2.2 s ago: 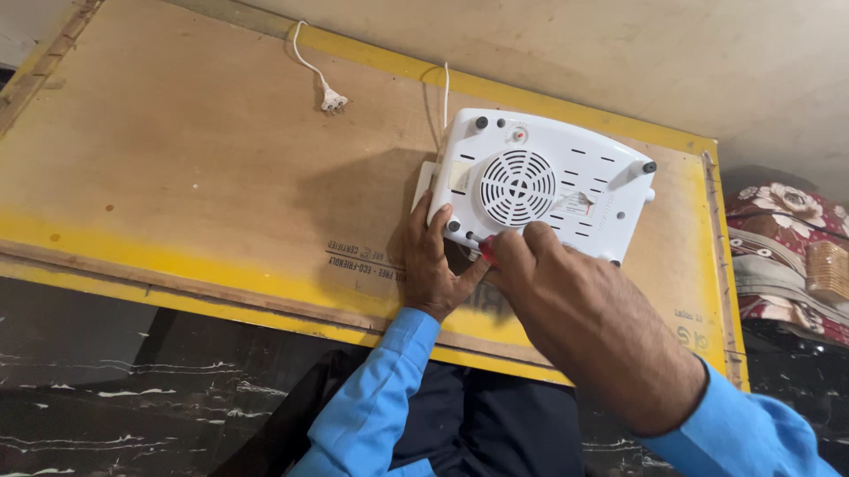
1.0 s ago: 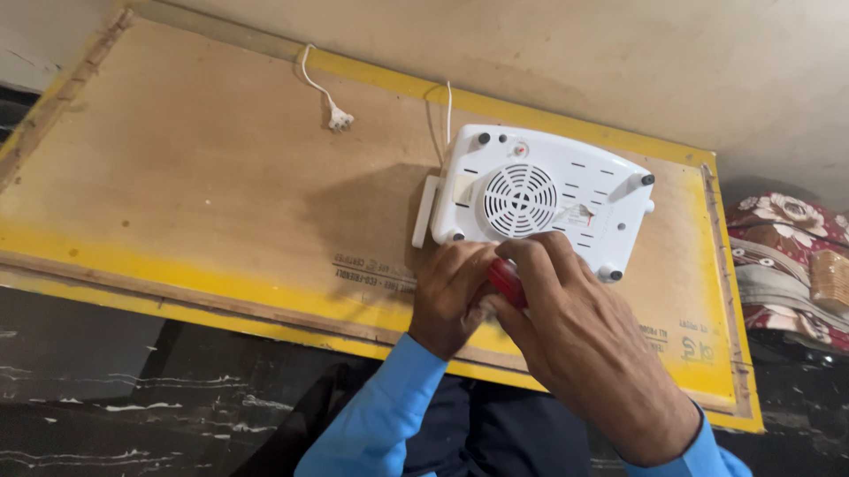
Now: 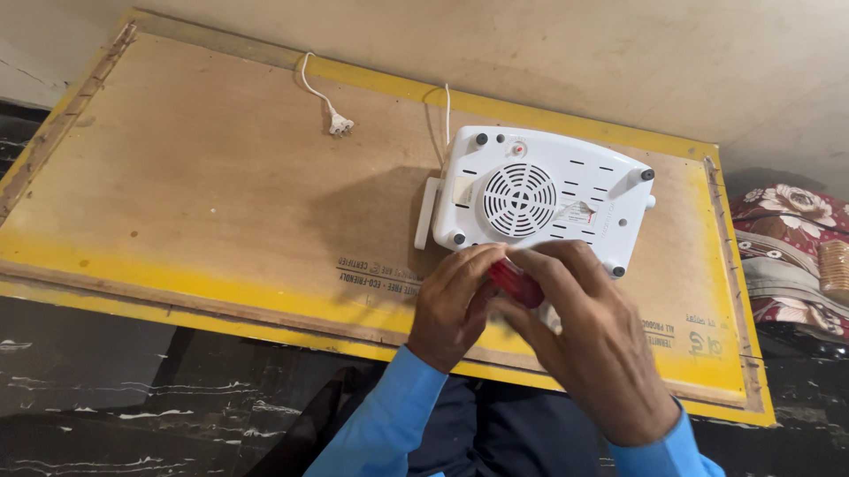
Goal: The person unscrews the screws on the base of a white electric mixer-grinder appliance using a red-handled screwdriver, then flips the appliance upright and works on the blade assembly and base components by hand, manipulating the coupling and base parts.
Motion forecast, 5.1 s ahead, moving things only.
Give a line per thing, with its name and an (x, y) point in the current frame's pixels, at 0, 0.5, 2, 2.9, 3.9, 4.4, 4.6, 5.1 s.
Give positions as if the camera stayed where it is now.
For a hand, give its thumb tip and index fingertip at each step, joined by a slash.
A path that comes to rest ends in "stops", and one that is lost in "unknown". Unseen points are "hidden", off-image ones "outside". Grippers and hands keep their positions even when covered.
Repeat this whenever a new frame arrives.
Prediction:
left hand: (504, 278)/(500, 247) (486, 284)/(496, 250) (503, 286)/(506, 247) (498, 279)/(506, 244) (498, 279)/(496, 251) (497, 286)/(494, 246) (495, 282)/(498, 248) (490, 287)/(492, 234)
right hand: (503, 311)/(526, 263) (490, 306)/(514, 276) (495, 298)/(527, 256) (499, 297)/(513, 263) (479, 287)/(517, 271) (479, 293)/(519, 277) (481, 289)/(520, 262) (487, 280)/(523, 257)

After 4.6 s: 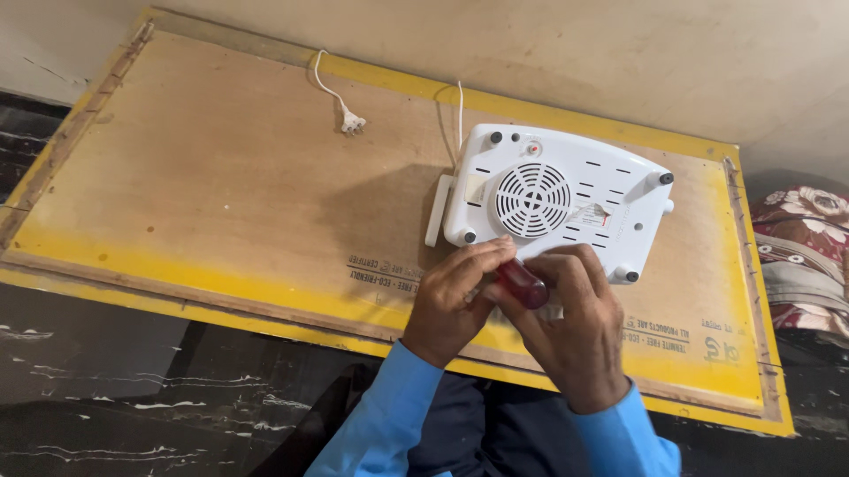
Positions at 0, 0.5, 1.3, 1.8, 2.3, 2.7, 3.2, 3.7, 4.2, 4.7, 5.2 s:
white mixer-grinder appliance: (553, 203) (553, 203) (555, 205) (551, 206) (549, 208) (547, 208) (543, 208) (545, 208) (545, 216) (565, 231) (566, 241)
red-handled screwdriver: (517, 280) (518, 273) (742, 301) (642, 283) (640, 287) (637, 290) (633, 291) (626, 289) (633, 291) (755, 307) (679, 226)
left hand: (506, 283)/(510, 249) (501, 288)/(503, 234) (459, 245)/(439, 214) (455, 247)/(435, 216) (451, 251)/(432, 221) (451, 253)/(430, 221) (431, 248)/(417, 201) (471, 184)/(459, 163) (473, 198)/(447, 158) (489, 224)/(462, 181) (496, 237)/(463, 189)
right hand: (492, 290)/(531, 263) (498, 281)/(535, 259) (725, 287)/(721, 292) (633, 276)/(627, 271) (631, 283)/(629, 271) (627, 283)/(628, 270) (607, 287)/(632, 268) (596, 286)/(622, 260) (601, 284)/(631, 258) (729, 306)/(729, 298) (715, 233)/(741, 201)

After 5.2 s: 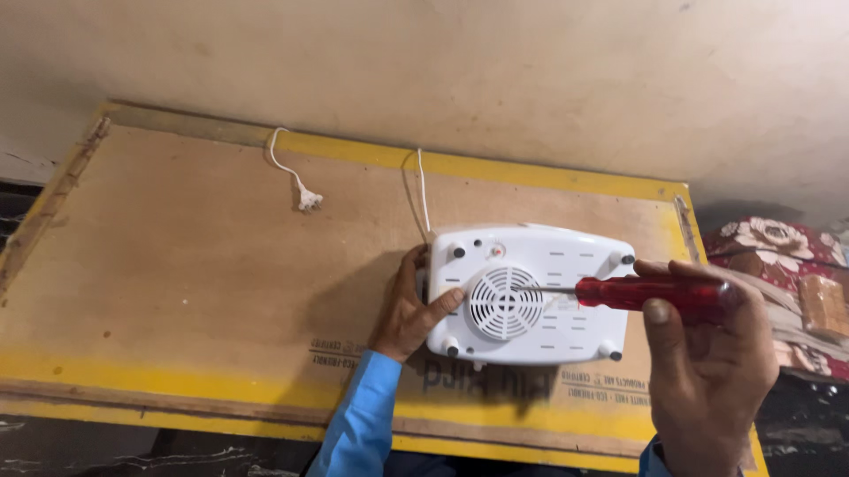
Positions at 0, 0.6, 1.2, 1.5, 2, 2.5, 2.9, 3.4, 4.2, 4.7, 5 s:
red-handled screwdriver: (624, 293) (569, 264) (522, 262) (517, 255) (517, 251) (522, 250) (525, 245) (517, 235) (525, 255) (517, 260) (518, 257)
left hand: (462, 296)/(428, 245) (464, 307)/(426, 254) (464, 299)/(432, 251) (470, 297)/(435, 247) (475, 297)/(441, 247) (479, 297)/(445, 248) (475, 294)/(440, 245) (509, 263)/(495, 218) (524, 262)/(520, 226) (521, 268)/(513, 225) (513, 264)/(514, 232)
right hand: (656, 300)/(677, 267) (585, 286)/(622, 246) (523, 282)/(543, 242) (516, 274)/(528, 239) (519, 273)/(535, 247) (543, 272)/(545, 241) (517, 262)/(556, 239) (510, 253)/(529, 228) (514, 276)/(531, 242) (505, 284)/(532, 262) (499, 270)/(532, 261)

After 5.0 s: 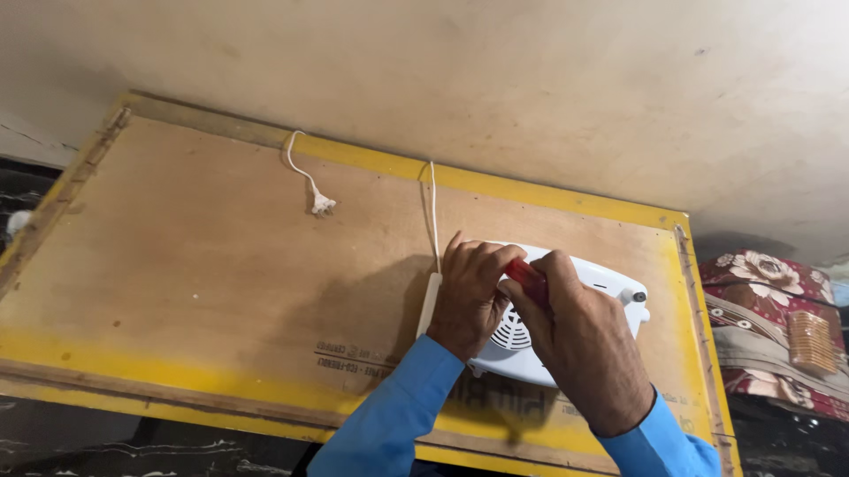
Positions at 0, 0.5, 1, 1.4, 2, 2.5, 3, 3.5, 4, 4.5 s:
right hand: (507, 288)/(539, 281) (516, 300)/(516, 268) (500, 286)/(535, 274) (513, 303)/(525, 276) (521, 314)/(516, 264) (505, 293)/(535, 279) (504, 290)/(532, 283) (524, 311)/(526, 277) (522, 330)/(521, 272) (501, 300)/(537, 283)

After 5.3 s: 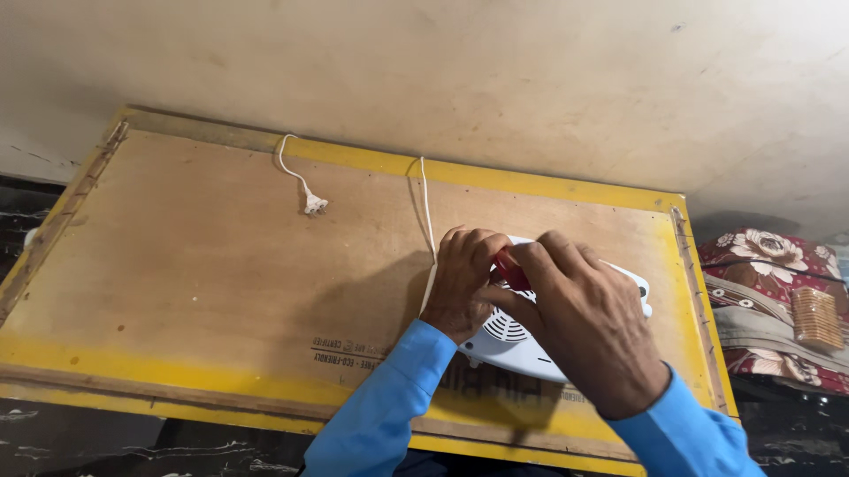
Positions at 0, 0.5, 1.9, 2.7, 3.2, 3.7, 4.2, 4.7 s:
white mixer-grinder appliance: (541, 310) (540, 307) (538, 303) (536, 302) (524, 300) (469, 292) stops
red-handled screwdriver: (508, 266) (516, 266) (641, 384) (639, 381) (628, 373) (570, 357) (616, 387) (613, 380)
left hand: (508, 270)/(508, 240) (507, 269)/(504, 237) (455, 312)/(438, 279) (454, 313)/(439, 277) (439, 314)/(426, 279) (391, 315)/(370, 278) (417, 312)/(403, 272) (506, 275)/(522, 251)
right hand: (487, 293)/(517, 260) (496, 282)/(539, 269) (617, 352)/(620, 340) (611, 349)/(613, 346) (597, 347)/(603, 342) (545, 334)/(552, 327) (634, 347)/(640, 333) (598, 362)/(608, 355)

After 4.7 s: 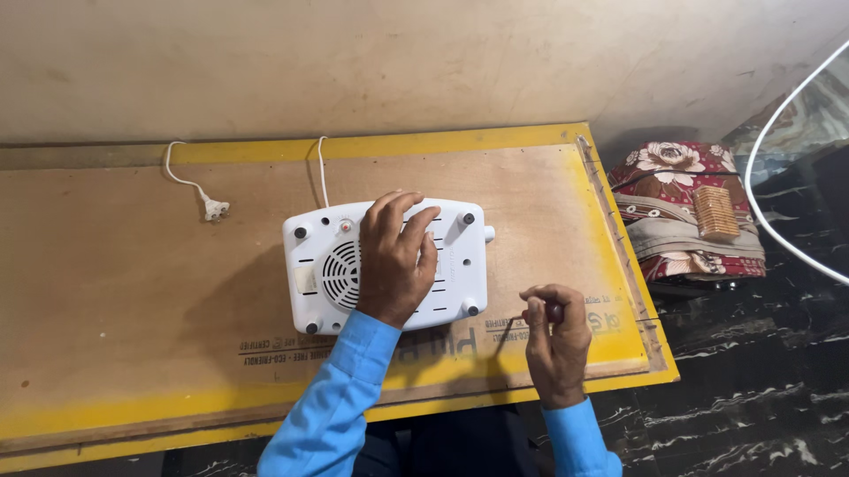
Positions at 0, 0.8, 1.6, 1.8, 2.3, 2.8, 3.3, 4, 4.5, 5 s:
red-handled screwdriver: (547, 313) (566, 302) (521, 291) (506, 285) (507, 284) (512, 283) (510, 285) (504, 287) (496, 293) (517, 312)
left hand: (426, 237)/(434, 210) (463, 214)/(435, 206) (465, 213)/(437, 204) (468, 213)/(440, 205) (471, 216)/(443, 208) (470, 215)/(443, 208) (471, 219)/(445, 209) (471, 218)/(445, 209) (475, 226)/(449, 211) (470, 233)/(447, 212)
right hand: (530, 299)/(539, 291) (594, 314)/(618, 294) (522, 308)/(542, 280) (503, 304)/(513, 279) (522, 316)/(519, 283) (529, 307)/(536, 285) (521, 313)/(545, 293) (538, 341)/(511, 301) (509, 341)/(498, 293) (517, 333)/(546, 322)

